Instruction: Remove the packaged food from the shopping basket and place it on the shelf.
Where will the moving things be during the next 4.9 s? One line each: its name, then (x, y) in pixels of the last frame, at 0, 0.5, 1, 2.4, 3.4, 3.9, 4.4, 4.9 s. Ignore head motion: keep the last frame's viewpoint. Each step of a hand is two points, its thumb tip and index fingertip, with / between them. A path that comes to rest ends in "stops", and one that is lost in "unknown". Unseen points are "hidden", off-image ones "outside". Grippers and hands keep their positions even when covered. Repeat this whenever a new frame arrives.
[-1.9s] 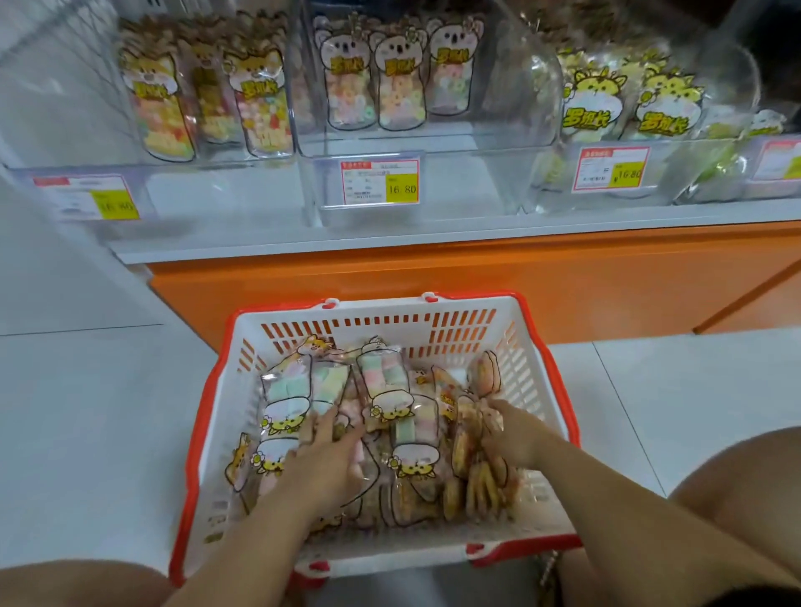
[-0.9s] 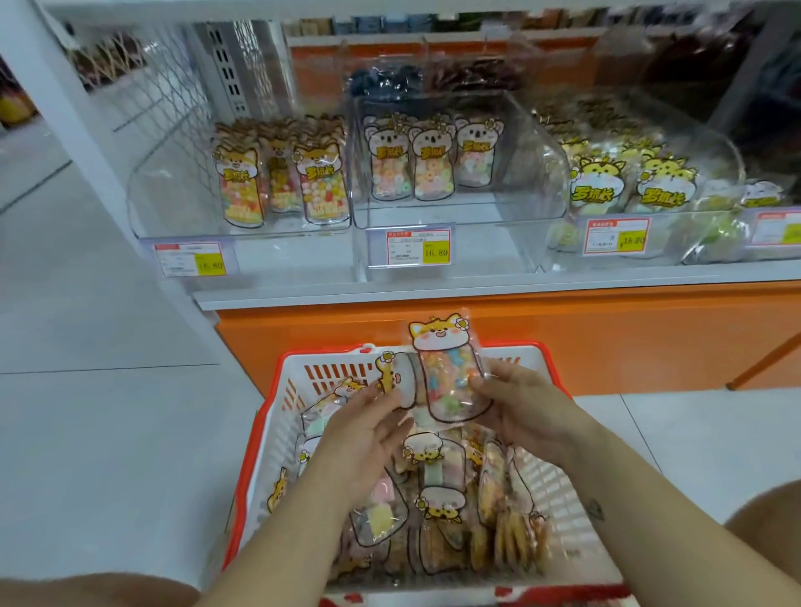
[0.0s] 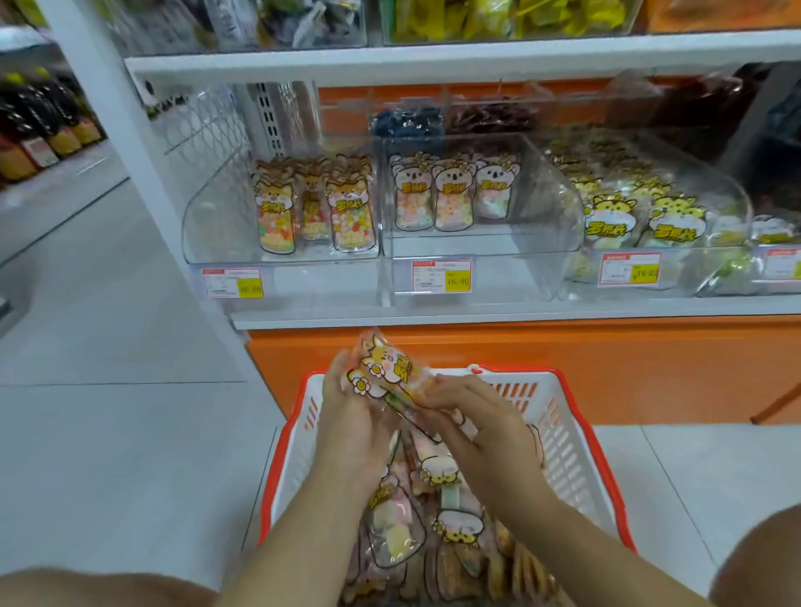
fox-topped colorful candy packets: (394, 382) (403, 414) (404, 441) (405, 413) (298, 190) (310, 233) (316, 228) (310, 232)
left hand: (384, 373)/(381, 354) (420, 412)/(428, 418) (411, 433)/(401, 429) (404, 407)/(399, 407) (292, 212)/(283, 174) (297, 244)/(295, 226) (309, 239)/(291, 208) (307, 238)/(292, 237)
right hand: (426, 415)/(421, 402) (422, 451)/(408, 441) (512, 457)/(527, 448) (416, 477)/(411, 449) (308, 204)/(317, 171) (315, 240)/(320, 222) (329, 228)/(339, 214) (314, 230)/(330, 233)

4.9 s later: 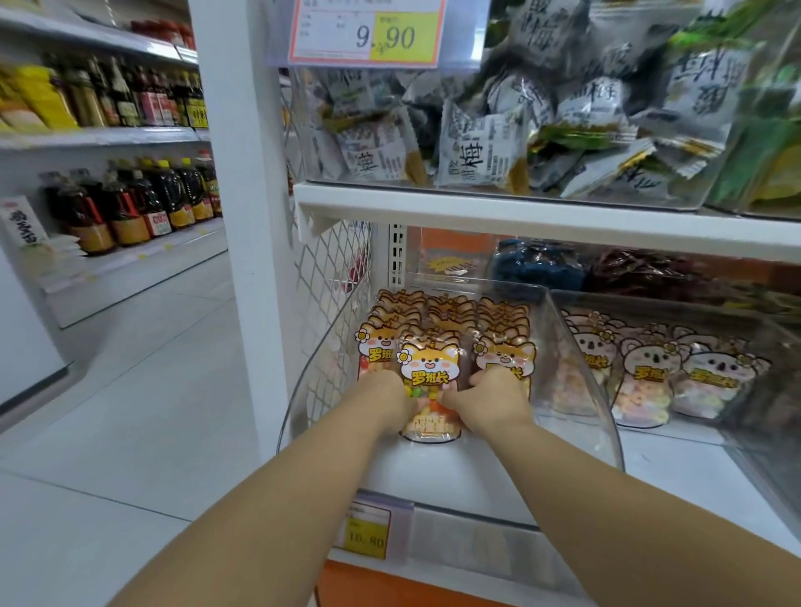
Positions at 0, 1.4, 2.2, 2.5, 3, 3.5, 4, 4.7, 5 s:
fox-topped colorful candy packets: (431, 390) (422, 392) (437, 385) (443, 386) (439, 382) (439, 384) (454, 383) (437, 382) (437, 382)
left hand: (426, 399)/(400, 387) (409, 414)/(402, 402) (421, 404)/(398, 412) (441, 403)/(432, 424) (442, 385)/(410, 396) (427, 399)/(410, 364) (442, 407)/(432, 343) (433, 403)/(408, 383) (434, 401)/(399, 366)
right hand: (438, 392)/(460, 400) (420, 421)/(447, 401) (450, 402)/(485, 369) (478, 420)/(494, 391) (480, 404)/(491, 392) (459, 423)/(469, 406) (477, 418)/(481, 400) (451, 420)/(475, 406) (444, 425)/(477, 399)

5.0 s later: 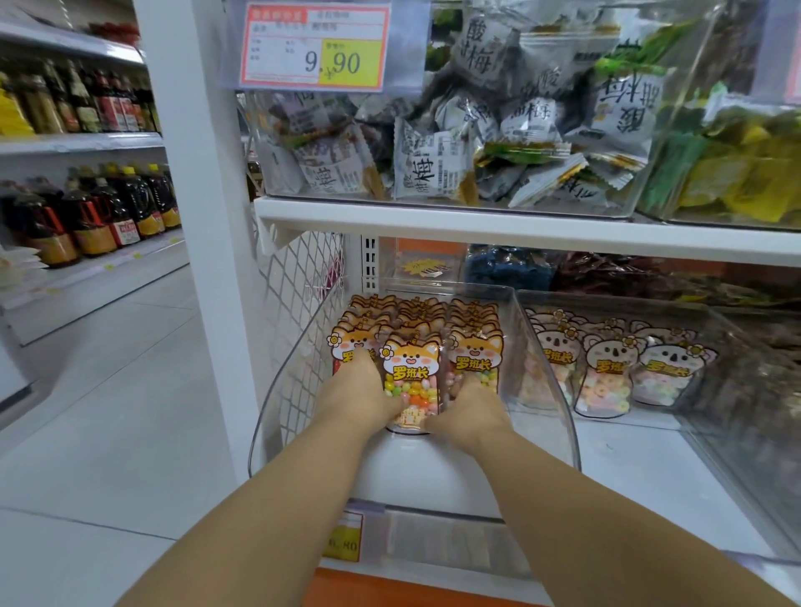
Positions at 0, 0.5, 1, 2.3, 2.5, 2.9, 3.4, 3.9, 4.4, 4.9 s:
left hand: (409, 403)/(375, 370) (413, 416)/(400, 340) (393, 396)/(364, 351) outside outside outside outside outside outside outside
right hand: (420, 426)/(452, 399) (439, 422)/(450, 403) (431, 416)/(448, 407) outside outside outside outside outside outside outside

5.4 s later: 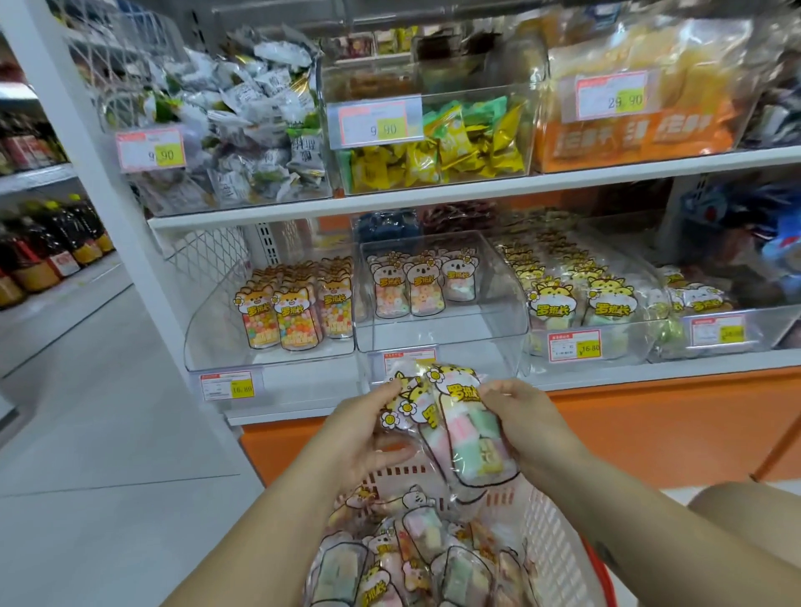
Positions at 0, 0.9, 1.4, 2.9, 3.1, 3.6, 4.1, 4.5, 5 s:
yellow-animal pastel marshmallow packets: (461, 426) (601, 284) (605, 274) (567, 308) (567, 313) (566, 318) (562, 323) (568, 314) (564, 319)
left hand: (409, 387)/(416, 402) (574, 246)/(549, 238) (578, 265)/(547, 204) (545, 304)/(536, 295) (565, 305)/(575, 262) (571, 314)/(576, 273) (536, 320)/(577, 292) (566, 312)/(556, 287) (553, 316)/(527, 298)
right hand: (479, 393)/(476, 402) (592, 264)/(592, 259) (605, 251)/(632, 244) (574, 319)/(591, 313) (569, 324)/(584, 332) (610, 325)/(605, 332) (602, 320)/(595, 317) (600, 312)/(586, 314) (577, 320)/(591, 318)

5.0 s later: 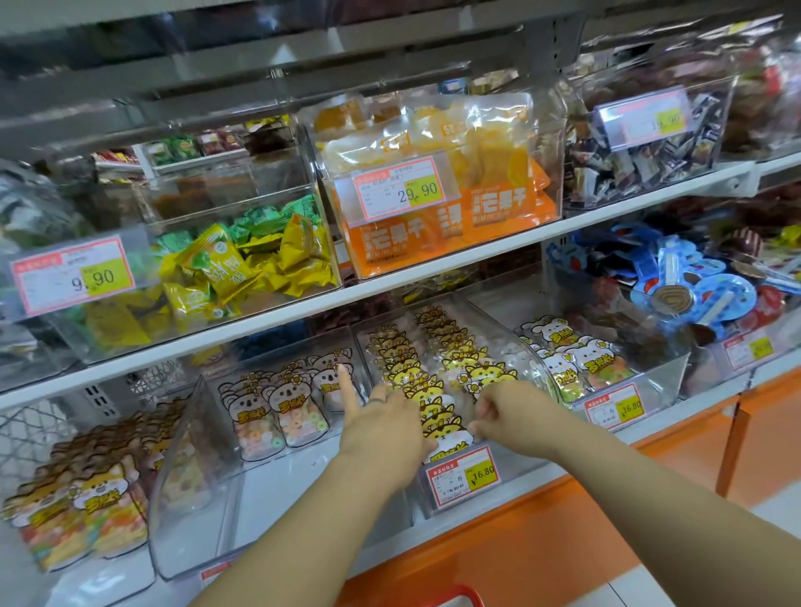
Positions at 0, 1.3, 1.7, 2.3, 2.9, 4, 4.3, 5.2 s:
left hand: (437, 432)/(408, 409) (440, 434)/(432, 379) outside/(371, 558) outside outside outside outside outside
right hand: (468, 425)/(484, 417) (501, 421)/(493, 367) (424, 591)/(411, 543) outside outside outside outside outside

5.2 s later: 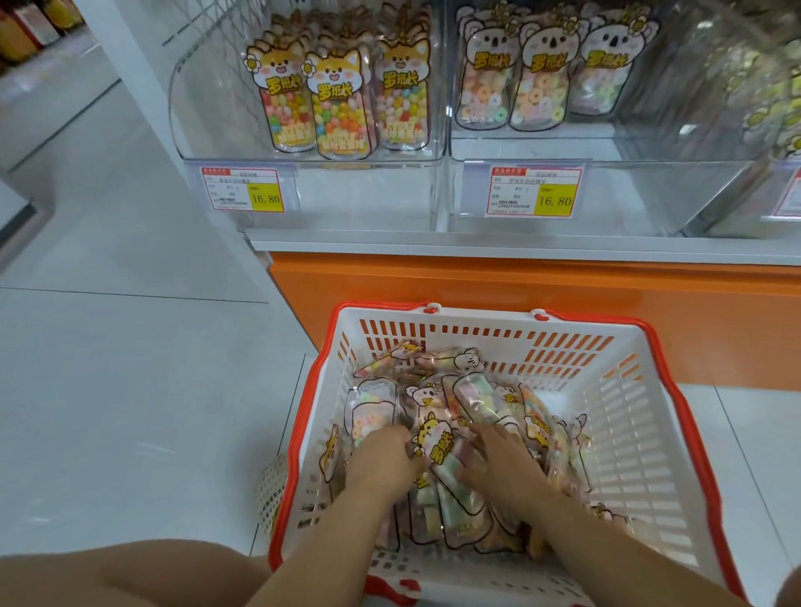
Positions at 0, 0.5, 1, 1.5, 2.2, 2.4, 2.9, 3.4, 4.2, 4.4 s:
yellow-animal pastel marshmallow packets: (448, 476) (472, 403) (667, 269) outside outside outside outside outside outside outside
left hand: (430, 460)/(408, 457) (453, 393)/(447, 377) (662, 323)/(639, 273) outside outside outside outside outside outside outside
right hand: (457, 465)/(465, 433) (482, 429)/(490, 390) (646, 303)/(643, 294) outside outside outside outside outside outside outside

